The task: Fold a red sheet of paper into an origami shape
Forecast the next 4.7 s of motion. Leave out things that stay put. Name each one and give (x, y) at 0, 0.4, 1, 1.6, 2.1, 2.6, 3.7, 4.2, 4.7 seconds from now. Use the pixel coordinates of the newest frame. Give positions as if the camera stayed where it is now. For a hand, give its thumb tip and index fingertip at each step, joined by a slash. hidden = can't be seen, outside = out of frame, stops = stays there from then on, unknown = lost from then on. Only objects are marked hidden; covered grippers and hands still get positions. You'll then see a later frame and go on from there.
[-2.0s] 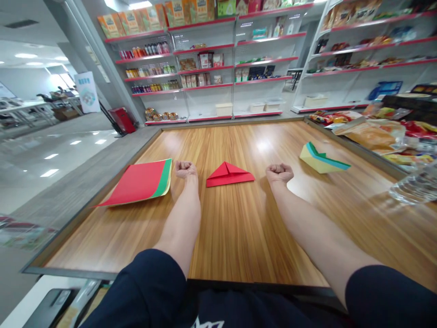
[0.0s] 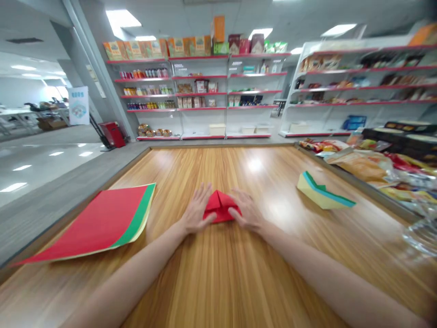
folded red paper: (220, 208) (223, 212) (222, 212) (222, 213) (218, 218) (219, 218) (224, 219) stops
left hand: (217, 211)/(212, 187) (221, 220)/(224, 204) (221, 217)/(226, 211) (222, 216)/(221, 219) (210, 209)/(219, 206) (213, 213)/(221, 209) (218, 222)/(223, 216) (222, 225)/(228, 212) (221, 224)/(229, 218)
right hand: (233, 208)/(231, 193) (231, 219)/(224, 205) (231, 215)/(225, 211) (230, 214)/(226, 213) (234, 211)/(227, 210) (234, 209)/(228, 208) (236, 213)/(235, 207) (233, 221)/(229, 204) (233, 226)/(228, 204)

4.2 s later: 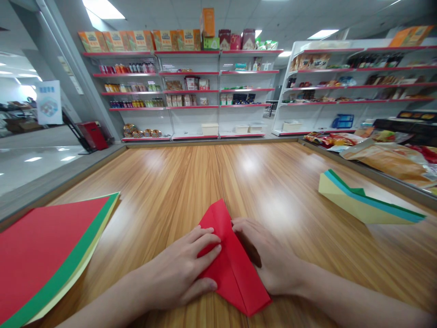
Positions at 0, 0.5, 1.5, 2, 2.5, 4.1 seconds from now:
folded red paper: (227, 254) (226, 255) (227, 245) (219, 239) (216, 233) (214, 259)
left hand: (218, 288)/(229, 253) (217, 288)/(232, 267) (213, 290)/(226, 252) (195, 263)/(215, 241) (185, 256)/(210, 236) (198, 259)/(192, 275)
right hand: (239, 273)/(231, 237) (241, 289)/(228, 237) (233, 265)/(226, 247) (236, 259)/(221, 243) (237, 251)/(221, 241) (236, 247)/(242, 262)

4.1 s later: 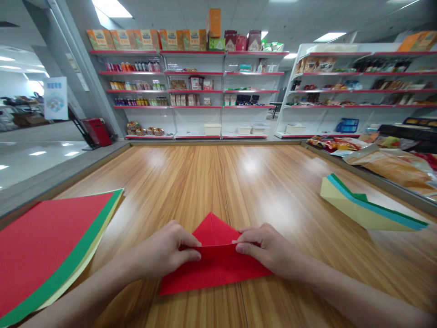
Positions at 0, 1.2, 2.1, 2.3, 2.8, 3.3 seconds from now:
folded red paper: (216, 257) (215, 237) (217, 240) (218, 243) stops
left hand: (200, 255)/(194, 271) (188, 255)/(210, 244) (187, 264)/(208, 250) (190, 266)/(211, 250) (191, 245)/(203, 244) (194, 251)/(207, 244)
right hand: (237, 246)/(242, 261) (245, 259)/(222, 245) (250, 268)/(231, 251) (250, 273)/(229, 253) (246, 243)/(234, 245) (244, 253)/(233, 247)

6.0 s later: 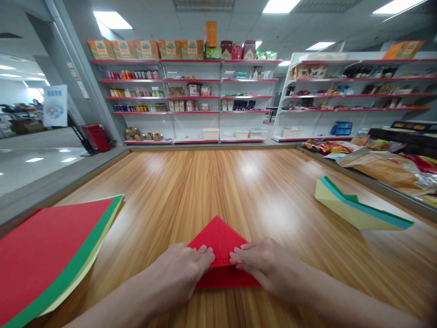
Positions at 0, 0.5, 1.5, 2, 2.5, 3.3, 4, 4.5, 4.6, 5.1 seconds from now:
folded red paper: (221, 255) (220, 258) (217, 251) (217, 238) (215, 237) (209, 250) (211, 256) (223, 245) stops
left hand: (200, 268)/(213, 267) (203, 267)/(211, 278) (192, 251)/(199, 255) (189, 256)/(206, 249) (190, 248)/(204, 244) (187, 227)/(181, 207) (206, 272)/(226, 249) (204, 250)/(211, 232) (205, 259)/(209, 228) (192, 248)/(205, 223)
right hand: (241, 263)/(236, 274) (243, 267)/(235, 277) (242, 248)/(240, 249) (247, 254)/(235, 249) (241, 260)/(229, 240) unknown

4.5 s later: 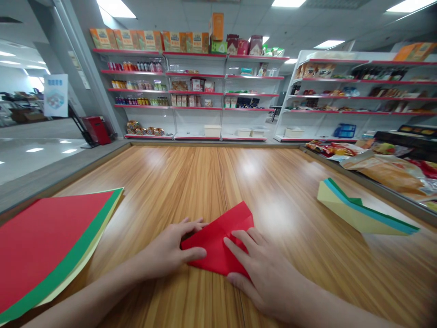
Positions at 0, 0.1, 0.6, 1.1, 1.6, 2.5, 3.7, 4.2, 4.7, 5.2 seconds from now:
folded red paper: (224, 243) (224, 244) (223, 242) (224, 242) (225, 241) (224, 268) (228, 279) stops
left hand: (205, 248)/(212, 230) (206, 256)/(211, 226) (193, 245)/(207, 220) (208, 253)/(197, 214) (193, 239)/(185, 207) (196, 256)/(202, 244) (207, 277)/(216, 267) (218, 274)/(212, 264) (216, 276)/(218, 270) (218, 282)/(214, 268)
right hand: (231, 277)/(224, 243) (231, 281)/(223, 246) (232, 285)/(216, 256) (231, 285)/(214, 257) (233, 285)/(215, 258) (235, 268)/(225, 233) (248, 253)/(240, 260) (238, 269)/(236, 261) (231, 290)/(235, 271) (234, 290)/(238, 268)

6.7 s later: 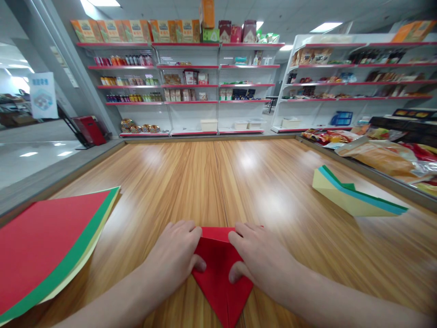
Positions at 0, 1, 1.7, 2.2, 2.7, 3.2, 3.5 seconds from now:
folded red paper: (221, 261) (221, 262) (225, 265) (204, 256) (197, 262) (201, 264) (203, 268)
left hand: (200, 258)/(196, 252) (199, 258)/(202, 257) (214, 279)/(211, 266) (198, 260)/(201, 248) (208, 251)/(203, 249) (212, 255)/(206, 247) (197, 277)/(208, 262)
right hand: (231, 279)/(236, 252) (232, 274)/(233, 256) (240, 266)/(238, 257) (238, 251)/(231, 244) (232, 247)/(229, 249) (233, 260)/(232, 254) (234, 260)/(233, 256)

